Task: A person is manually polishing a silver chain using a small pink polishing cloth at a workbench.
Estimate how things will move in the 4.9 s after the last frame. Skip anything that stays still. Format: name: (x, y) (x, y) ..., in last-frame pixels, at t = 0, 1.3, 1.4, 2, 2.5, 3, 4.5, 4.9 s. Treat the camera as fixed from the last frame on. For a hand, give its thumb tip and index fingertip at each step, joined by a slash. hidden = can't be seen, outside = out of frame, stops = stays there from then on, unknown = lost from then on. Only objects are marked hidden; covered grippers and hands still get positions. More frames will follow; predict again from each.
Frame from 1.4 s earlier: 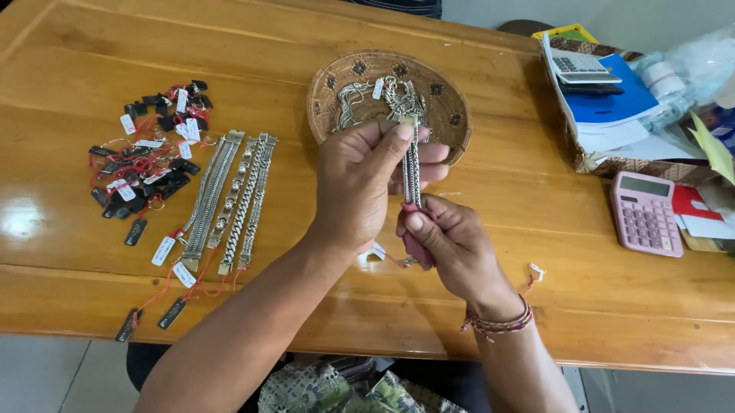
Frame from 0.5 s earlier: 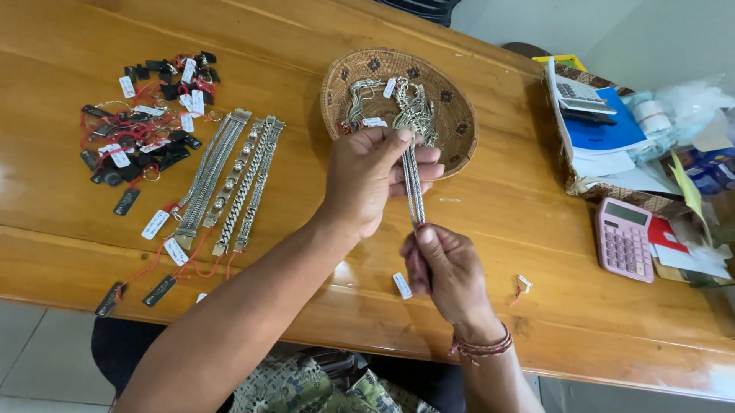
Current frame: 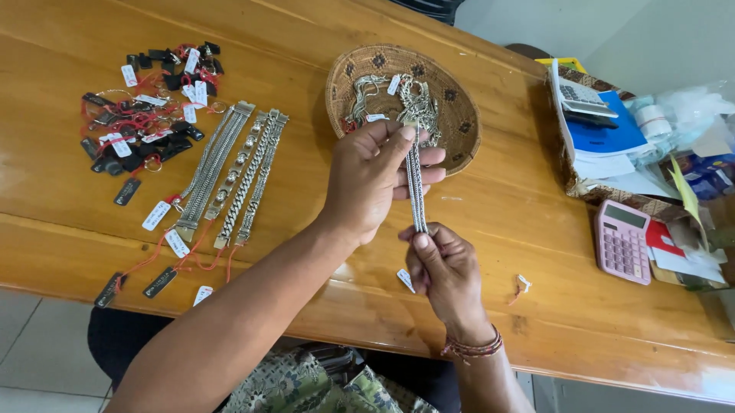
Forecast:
multi-strand silver chain bracelet: (416, 189) (412, 217) (411, 215) (404, 199) (395, 205) (397, 203) (430, 210) (427, 203)
small pink polishing cloth: (418, 266) (435, 213) (422, 216) (430, 223) (450, 238) (449, 237) (432, 253) (433, 241)
left hand: (412, 125)/(423, 133) (417, 219)/(433, 246) (413, 212)/(429, 259) (449, 218)/(448, 207) (424, 231)/(416, 188) (417, 228)/(415, 187) (442, 230)/(460, 202) (438, 221)/(457, 195)
right hand: (420, 234)/(404, 241) (425, 223)/(415, 224) (415, 233)/(401, 226) (429, 225)/(430, 212) (477, 227)/(470, 224) (480, 230)/(498, 219) (442, 239)/(425, 264) (434, 237)/(416, 264)

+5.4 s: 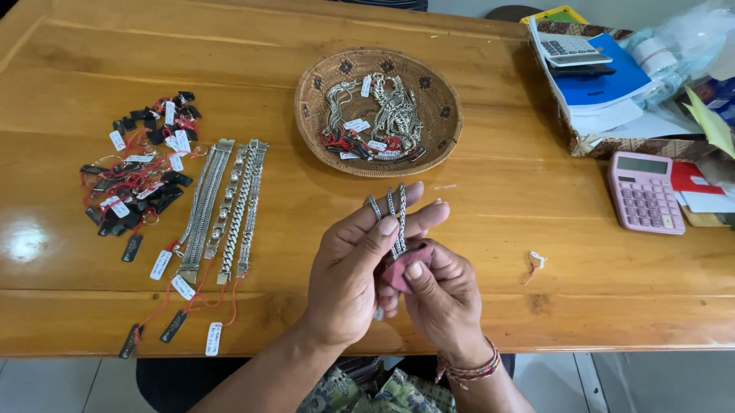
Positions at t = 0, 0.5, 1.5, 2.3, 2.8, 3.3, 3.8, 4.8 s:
multi-strand silver chain bracelet: (395, 218) (399, 225) (405, 220) (415, 222) (407, 250) (399, 265) (406, 255) (412, 256)
small pink polishing cloth: (405, 268) (408, 277) (415, 248) (409, 258) (423, 239) (421, 255) (418, 260) (422, 267)
left hand: (389, 221)/(419, 191) (395, 224)/(417, 188) (396, 239)/(423, 256) (410, 276)/(430, 222) (392, 300)/(425, 208) (382, 289)/(407, 255) (401, 266)/(384, 286) (399, 277)/(400, 293)
right hand: (411, 268)/(394, 280) (407, 277)/(405, 272) (392, 248)/(409, 252) (407, 254)/(396, 250) (426, 239)/(410, 262) (431, 231)/(416, 225) (417, 243)/(408, 242) (422, 236)/(400, 232)

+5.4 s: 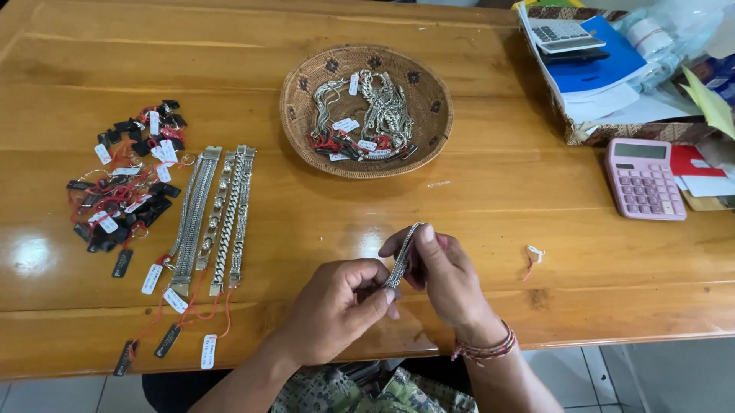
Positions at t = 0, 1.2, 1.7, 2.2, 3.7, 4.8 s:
multi-strand silver chain bracelet: (402, 257) (403, 268) (398, 271) (394, 269) (414, 221) (418, 236)
small pink polishing cloth: (416, 268) (416, 254) (430, 237) (428, 244) (406, 249) (447, 218)
left hand: (393, 293)/(390, 307) (391, 290)/(371, 310) (380, 296)/(363, 318) (386, 297)/(363, 300) (408, 229)/(411, 263) (412, 266)/(418, 289)
right hand: (424, 227)/(385, 253) (418, 238)/(404, 244) (430, 226)/(418, 221) (430, 226)/(411, 218) (411, 235)/(435, 201) (415, 247)/(412, 238)

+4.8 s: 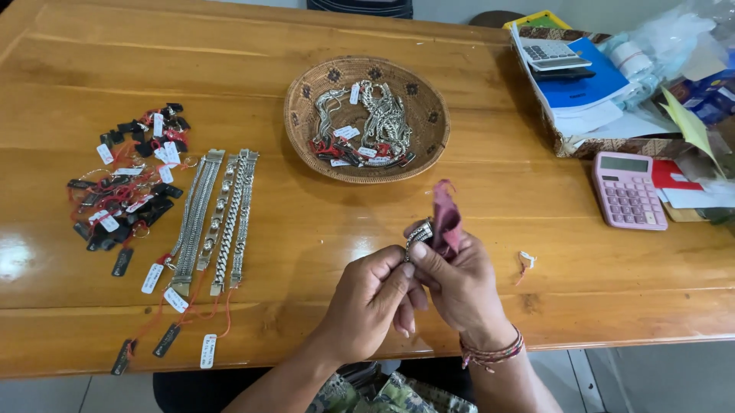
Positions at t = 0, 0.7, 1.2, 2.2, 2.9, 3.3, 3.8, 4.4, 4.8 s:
multi-strand silver chain bracelet: (418, 236) (398, 271) (406, 272) (408, 238) (400, 241) (385, 241) (370, 239) (367, 235) (358, 224)
small pink polishing cloth: (446, 220) (454, 210) (403, 252) (408, 269) (399, 277) (390, 279) (379, 310) stops
left hand: (412, 265)/(417, 288) (400, 276)/(416, 234) (408, 297)/(427, 254) (398, 238)/(424, 242) (390, 224)/(415, 227) (371, 213)/(400, 216) (350, 188)/(379, 192) (343, 179)/(376, 184) (326, 166)/(359, 170)
right hand: (415, 247)/(411, 239) (458, 213)/(454, 210) (404, 249)/(389, 250) (404, 261)/(395, 278) (403, 256)/(404, 292) (386, 268)/(389, 298) (373, 294)/(359, 286) (371, 293)/(358, 300) (375, 297)/(358, 299)

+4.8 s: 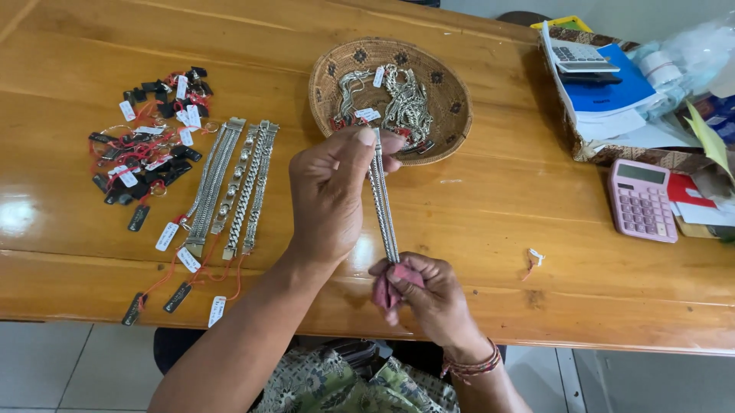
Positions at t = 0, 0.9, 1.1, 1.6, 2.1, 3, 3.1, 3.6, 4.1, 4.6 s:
multi-strand silver chain bracelet: (382, 201) (287, 197) (271, 202) (276, 186) (281, 179) (291, 166) stops
small pink polishing cloth: (395, 286) (320, 284) (295, 291) (281, 274) hidden hidden hidden hidden hidden hidden
braided silver bracelet with red tag string: hidden hidden hidden hidden hidden hidden hidden (420, 116) (432, 90) (497, 17)
round woven basket: (389, 101) (389, 101) (389, 101) (389, 101) (389, 101) (394, 120) (396, 123) stops
left hand: (368, 132)/(397, 142) (259, 123)/(280, 109) (261, 132)/(266, 133) (280, 134)/(279, 133) (328, 145)/(349, 105) (383, 141)/(376, 135) (379, 132)/(374, 133) (419, 122)/(418, 122) (440, 54)/(443, 61) outside
right hand: (392, 274)/(375, 275) (299, 265)/(309, 284) (281, 262)/(290, 297) (271, 234)/(282, 271) (359, 235)/(344, 200) (462, 169)/(458, 171) (455, 173)/(453, 170) (452, 179)/(453, 180) (466, 153)/(464, 149) (455, 159)/(460, 141)

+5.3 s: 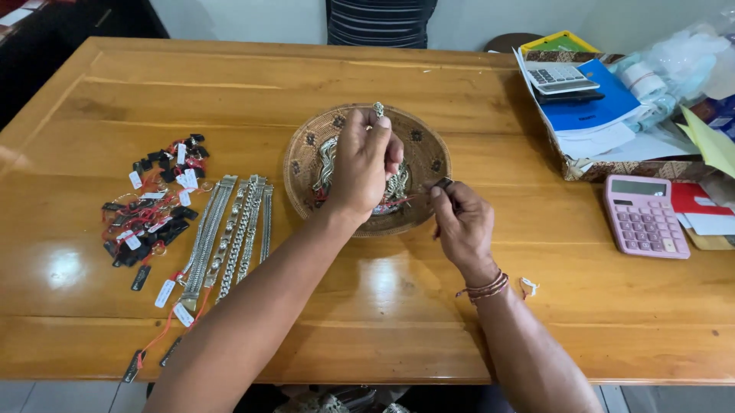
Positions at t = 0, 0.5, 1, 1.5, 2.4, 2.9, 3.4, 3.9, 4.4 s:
small pink polishing cloth: hidden hidden (393, 377) (429, 335) (395, 226) (400, 213) (399, 214) (389, 233) (394, 231)
braided silver bracelet with red tag string: (380, 132) (374, 123) (335, 217) (351, 252) (380, 236) (383, 228) (388, 235) (374, 233) (380, 234)
left hand: (384, 120)/(388, 123) (374, 82)/(391, 85) (335, 151)/(335, 153) (356, 210)/(357, 210) (395, 220)/(401, 224) (399, 225)/(401, 230) (398, 234)/(404, 236) (379, 221)/(401, 210) (384, 229)/(397, 220)
right hand: (436, 187)/(431, 201) (409, 223)/(419, 176) (355, 337)/(359, 356) (396, 331)/(422, 285) (391, 203)/(388, 216) (396, 198)/(393, 209) (401, 199)/(394, 221) (379, 219)/(398, 184) (412, 194)/(391, 218)

